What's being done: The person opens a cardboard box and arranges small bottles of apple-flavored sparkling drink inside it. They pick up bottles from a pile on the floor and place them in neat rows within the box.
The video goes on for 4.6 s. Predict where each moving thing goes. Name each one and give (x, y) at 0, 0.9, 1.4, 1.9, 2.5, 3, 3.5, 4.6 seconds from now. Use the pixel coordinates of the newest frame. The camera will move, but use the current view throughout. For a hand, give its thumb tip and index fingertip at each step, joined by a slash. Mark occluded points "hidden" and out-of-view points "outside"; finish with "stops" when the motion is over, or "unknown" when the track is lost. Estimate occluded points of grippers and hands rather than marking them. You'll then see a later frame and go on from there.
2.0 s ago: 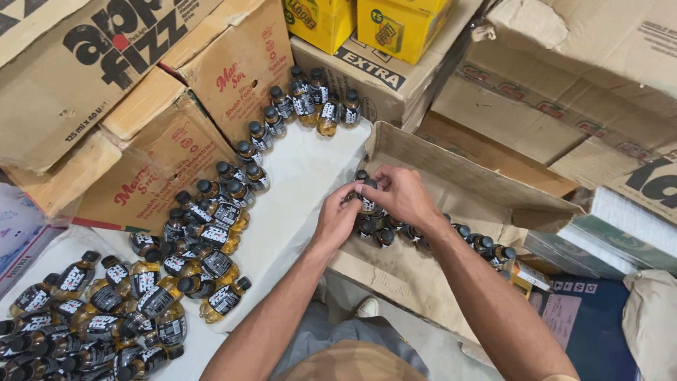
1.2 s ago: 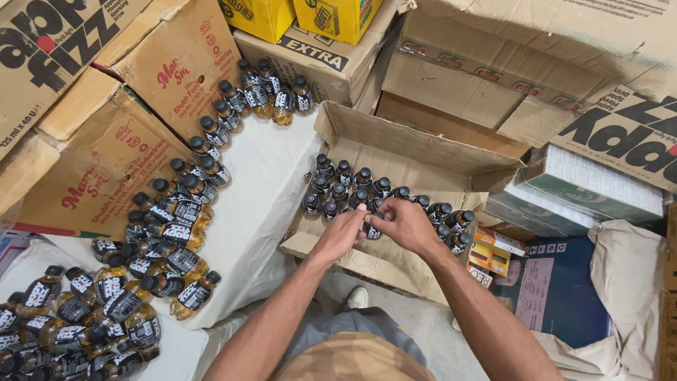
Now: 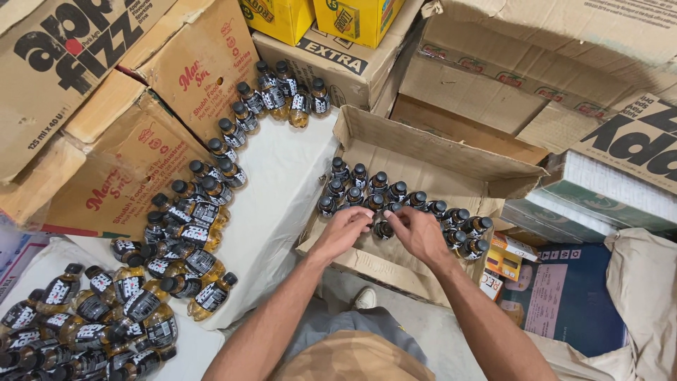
small black-capped Appy Fizz bottle: (319, 98) (319, 98) (305, 106) (304, 103) (323, 156) (395, 222) (412, 241) (402, 237)
left hand: (371, 218)/(375, 216) (286, 135)/(297, 135) (265, 67)/(286, 75) (271, 82)/(291, 87) (315, 166)/(327, 164) (378, 205)/(384, 216) (403, 214)/(406, 229) (389, 213)/(394, 215)
right hand: (386, 216)/(392, 219) (289, 133)/(286, 115) (307, 100)/(306, 95) (307, 98)/(302, 93) (323, 152)/(323, 140) (399, 228)/(397, 214) (417, 248)/(414, 238) (409, 233)/(403, 221)

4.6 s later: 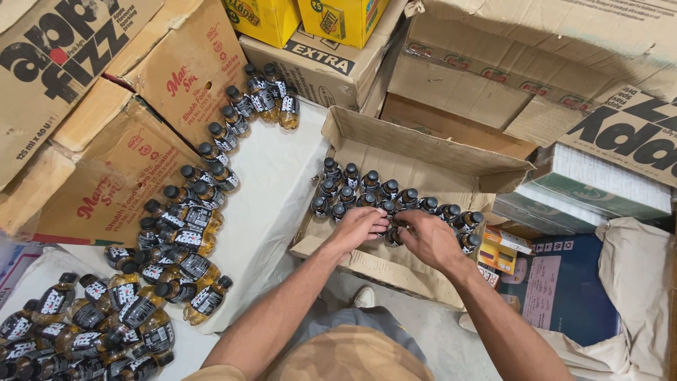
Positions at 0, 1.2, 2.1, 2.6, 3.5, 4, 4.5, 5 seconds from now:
small black-capped Appy Fizz bottle: (263, 101) (259, 102) (266, 125) (276, 141) (427, 231) (428, 246) (423, 246) (420, 245)
left hand: (381, 210)/(387, 212) (232, 97)/(247, 108) (223, 104)/(250, 118) (266, 146)/(273, 140) (408, 212)/(415, 216) (423, 218)/(430, 229) (423, 220)/(424, 228) (408, 210)/(412, 216)
right hand: (402, 229)/(396, 218) (257, 103)/(257, 89) (256, 123)/(254, 114) (268, 133)/(259, 117) (433, 232)/(426, 212) (434, 252)/(428, 239) (427, 254)/(423, 242) (424, 240)/(420, 230)

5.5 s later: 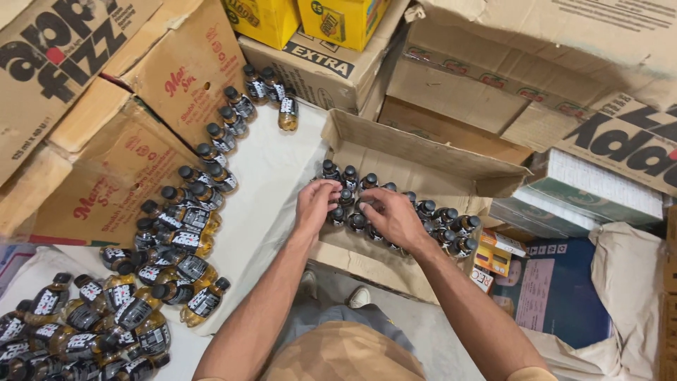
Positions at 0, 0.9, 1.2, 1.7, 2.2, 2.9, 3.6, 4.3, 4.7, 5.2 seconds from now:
small black-capped Appy Fizz bottle: (288, 110) (288, 110) (286, 111) (282, 125) (278, 142) (365, 188) (455, 248) (447, 256) stops
left hand: (333, 185)/(341, 183) (272, 130)/(273, 127) (279, 114)/(278, 124) (281, 135)/(276, 134) (281, 163)/(271, 140) (370, 205)/(366, 174) (454, 259)/(457, 238) (436, 264)/(438, 249) (432, 266)/(436, 248) (431, 263)/(434, 245)
right hand: (364, 206)/(359, 196) (280, 126)/(298, 116) (282, 119)/(293, 119) (282, 138)/(289, 135) (269, 143)/(276, 124) (368, 188)/(371, 164) (463, 258)/(459, 234) (450, 263)/(447, 245) stops

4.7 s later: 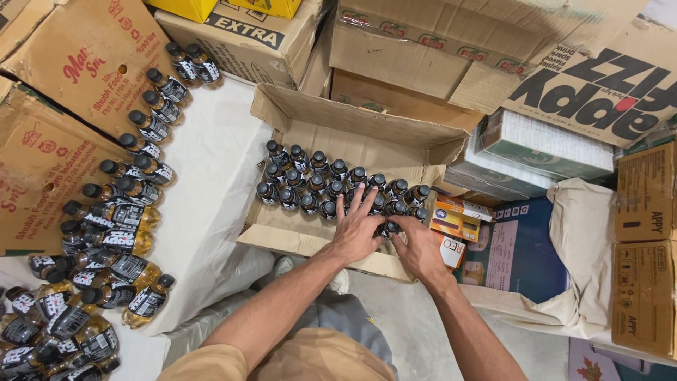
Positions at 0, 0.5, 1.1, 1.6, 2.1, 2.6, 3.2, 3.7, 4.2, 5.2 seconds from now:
small black-capped Appy Fizz bottle: (387, 229) (381, 228) hidden hidden hidden hidden hidden (353, 224) hidden hidden
small black-capped Appy Fizz bottle: (205, 67) (205, 67) (205, 67) (205, 67) (203, 68) (214, 82) (227, 108) (326, 158) (399, 215) (407, 239)
left hand: (380, 241)/(384, 222) (377, 238)/(380, 219) (299, 195)/(301, 181) (203, 161)/(193, 138) (124, 54)/(159, 61) (142, 75)/(180, 84) (191, 116)/(209, 113) (298, 164)/(311, 161) (379, 204)/(387, 210) (404, 231)/(405, 230)
right hand: (393, 235)/(390, 217) (391, 232)/(387, 215) (305, 192)/(300, 175) (210, 148)/(208, 132) (161, 63)/(159, 32) (191, 76)/(181, 75) (177, 85)/(180, 70) (294, 149)/(300, 131) (393, 211)/(396, 193) (410, 244)/(408, 228)

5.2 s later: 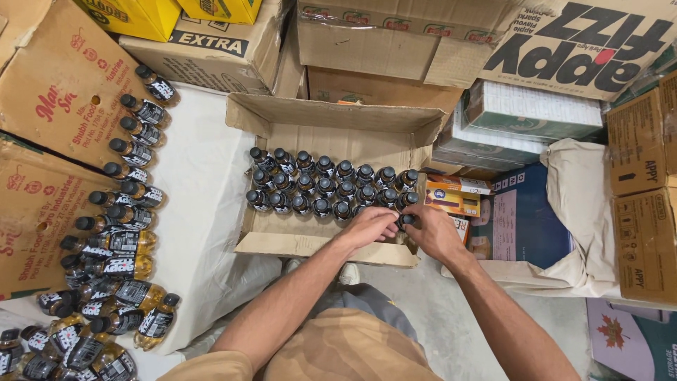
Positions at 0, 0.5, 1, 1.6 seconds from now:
left hand: (396, 216)/(398, 214) (392, 214)/(397, 211) (330, 191)/(336, 185) (188, 203)/(194, 195)
right hand: (405, 228)/(401, 212) (404, 217)/(400, 203) (349, 198)/(342, 182) (214, 203)/(204, 186)

